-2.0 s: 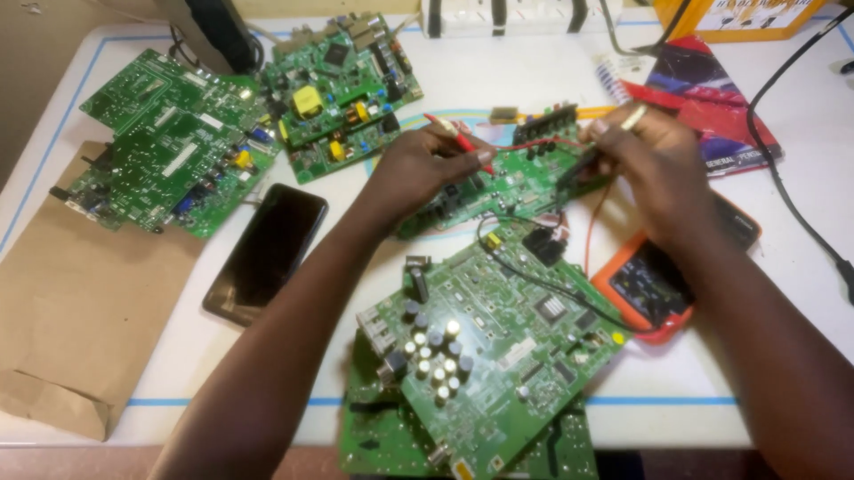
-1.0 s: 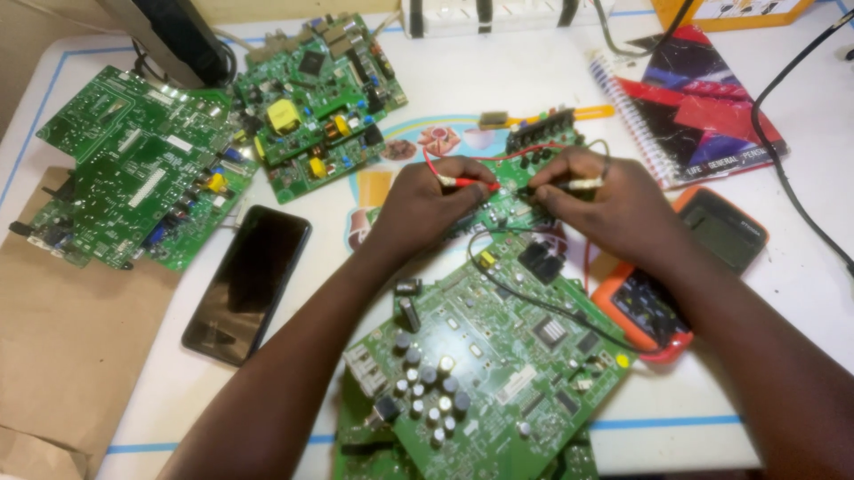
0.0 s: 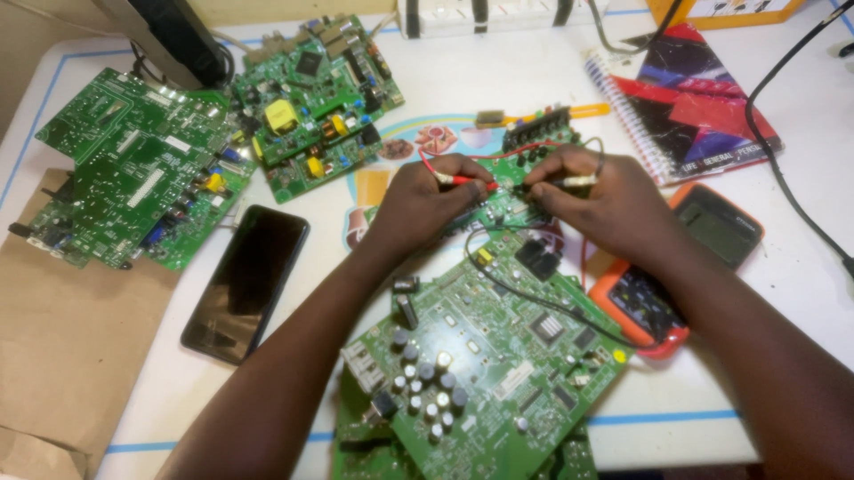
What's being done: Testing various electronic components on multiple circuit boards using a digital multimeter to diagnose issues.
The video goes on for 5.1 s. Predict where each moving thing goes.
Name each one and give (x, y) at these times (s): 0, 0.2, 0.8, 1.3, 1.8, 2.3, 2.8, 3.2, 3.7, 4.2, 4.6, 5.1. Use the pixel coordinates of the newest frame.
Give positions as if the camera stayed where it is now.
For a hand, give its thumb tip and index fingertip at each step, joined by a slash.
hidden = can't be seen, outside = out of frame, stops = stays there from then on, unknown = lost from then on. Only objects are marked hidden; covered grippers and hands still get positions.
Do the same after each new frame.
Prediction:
red multimeter probe: (466, 181) (466, 182) (467, 184) (467, 184) (468, 184) (468, 183) (468, 184) (469, 183) (504, 170) (491, 185) (516, 226) (515, 243)
black multimeter probe: (555, 184) (556, 185) (557, 186) (556, 187) (556, 187) (555, 187) (556, 188) (553, 191) (557, 191) (508, 213) (487, 218) (486, 227)
left hand: (482, 187)/(492, 180) (480, 188)/(491, 181) (483, 190)/(493, 183) (480, 189)/(492, 181) (480, 188)/(492, 181) (479, 188)/(493, 180) (480, 190)/(494, 184) (482, 191)/(494, 183) (520, 203)/(533, 161) (506, 228)/(527, 193) (504, 232)/(503, 234) (501, 236)/(519, 239)
right hand: (537, 196)/(535, 183) (537, 199)/(532, 184) (539, 191)/(534, 179) (538, 194)/(534, 182) (538, 194)/(533, 183) (537, 195)/(533, 182) (537, 195)/(533, 185) (531, 205)/(529, 194) (524, 206)/(531, 174) (507, 225)/(507, 218) (529, 215)/(514, 174) (527, 232)/(515, 194)

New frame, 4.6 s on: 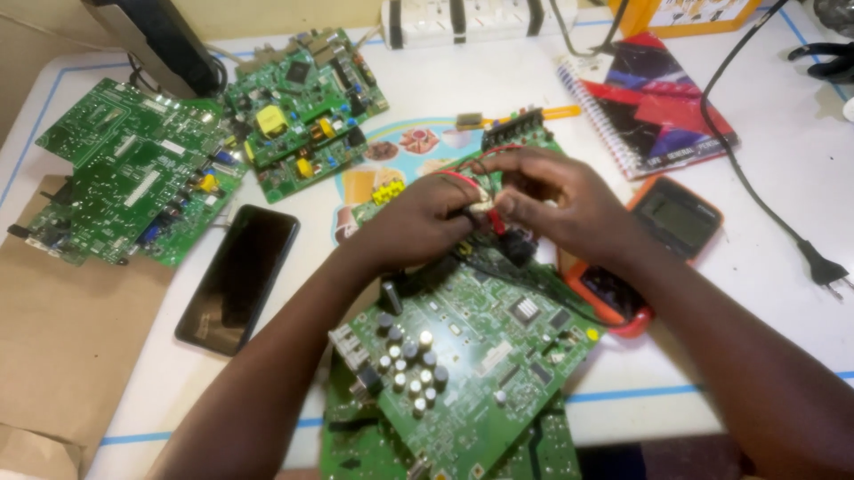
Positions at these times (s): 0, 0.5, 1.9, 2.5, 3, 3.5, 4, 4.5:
red multimeter probe: (492, 216) (488, 227) (530, 180) stops
black multimeter probe: (466, 209) (465, 217) (449, 181) stops
left hand: (481, 222)/(481, 224) (478, 225)/(496, 228) (474, 192)/(476, 178) (465, 188)/(468, 173) stops
right hand: (501, 202)/(487, 166) (497, 215)/(488, 183) (502, 193)/(509, 178) (503, 193)/(508, 176) (502, 194)/(507, 178) (505, 198)/(509, 183) stops

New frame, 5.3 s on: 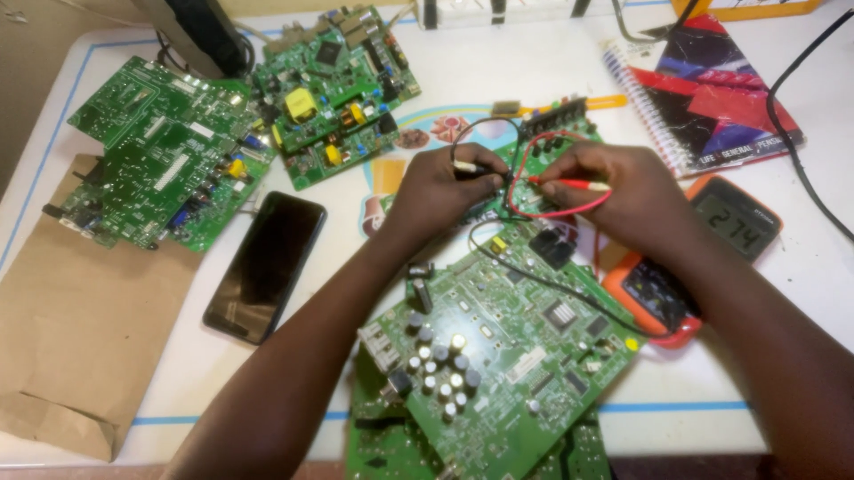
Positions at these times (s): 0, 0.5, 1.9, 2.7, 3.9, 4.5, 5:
red multimeter probe: (571, 184) (595, 166) (624, 125) (571, 170) (634, 114) (597, 108) (641, 118)
black multimeter probe: (479, 169) (481, 170) (389, 120) (376, 109) (394, 152) (380, 130) (386, 137)
long narrow green circuit board: (511, 183) (511, 183) (498, 177) (475, 185) (495, 187) (493, 186) (504, 192)
left hand: (501, 183)/(504, 169) (504, 184)/(509, 171) (417, 125)/(430, 129) (387, 100)/(416, 106) (419, 165)/(422, 170) (407, 154)/(410, 158) (425, 147)/(429, 168)
right hand: (545, 200)/(548, 187) (561, 177)/(564, 168) (609, 131)/(609, 112) (578, 141)/(559, 182) (651, 90)/(626, 99) (588, 170)/(593, 115) (606, 139)/(605, 116)

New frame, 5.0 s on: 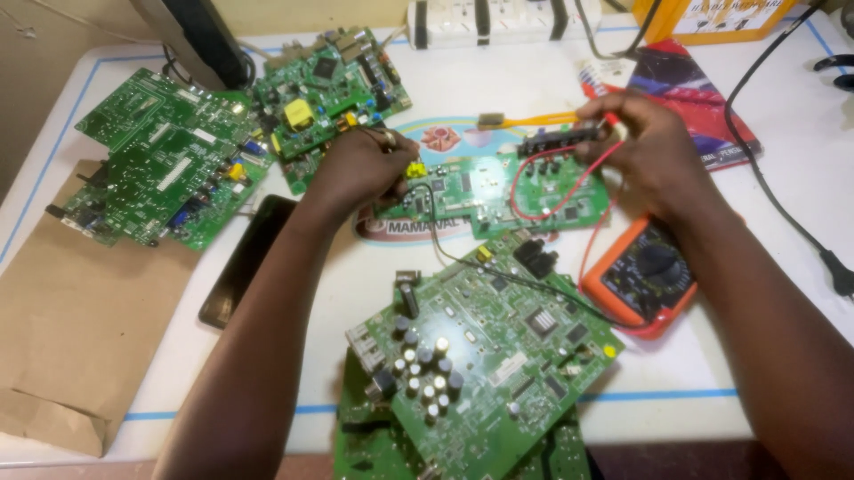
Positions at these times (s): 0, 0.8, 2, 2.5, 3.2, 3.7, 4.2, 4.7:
red multimeter probe: (612, 121) (680, 48) (564, 145) (532, 190) (520, 186) (522, 186) (522, 175) (550, 137)
black multimeter probe: (379, 139) (381, 130) (378, 143) (395, 146) (419, 156) (421, 158) (421, 158) (434, 175)
long narrow green circuit board: (490, 191) (521, 138) (483, 146) (487, 146) (493, 148) (497, 150) (499, 149) (505, 145)
left hand: (415, 149)/(419, 169) (402, 144)/(416, 151) (406, 156)/(405, 156) (414, 150)/(415, 151) (437, 158)/(421, 185) (438, 160)/(413, 190) (440, 168)/(443, 166) (469, 190)/(473, 158)
right hand: (583, 141)/(581, 120) (628, 113)/(678, 68) (558, 152)/(542, 150) (513, 201)/(508, 190) (516, 194)/(499, 181) (518, 192)/(497, 182) (525, 184)/(502, 166) (539, 187)/(536, 158)

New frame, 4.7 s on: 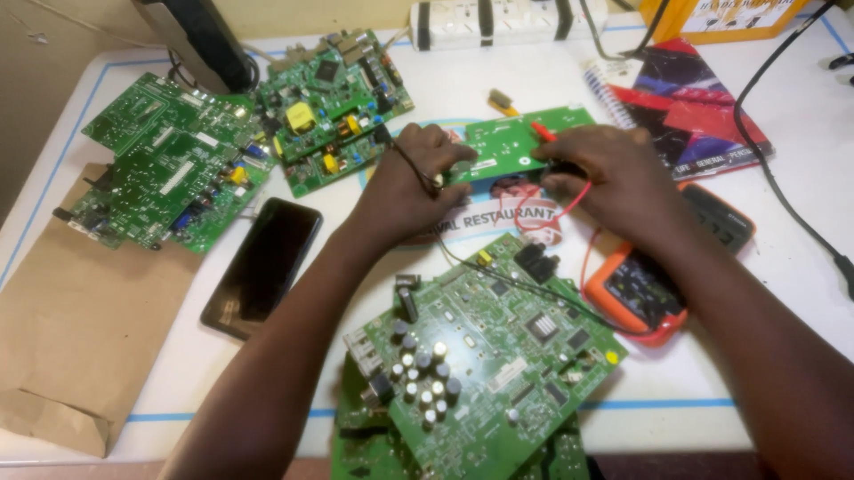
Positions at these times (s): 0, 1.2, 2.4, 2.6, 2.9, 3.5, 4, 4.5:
red multimeter probe: (552, 140) (548, 184) (545, 189) (546, 197) (545, 198) (544, 195) stops
black multimeter probe: (435, 179) (450, 161) stops
left hand: (470, 193)/(475, 161) (489, 186)/(485, 166) (480, 186)/(481, 169) stops
right hand: (542, 191)/(539, 161) (521, 196)/(519, 192) (521, 200)/(521, 190) (518, 204)/(520, 193) (514, 202)/(520, 189) (516, 201)/(519, 189) (517, 201)/(519, 188) (521, 196)/(520, 183)

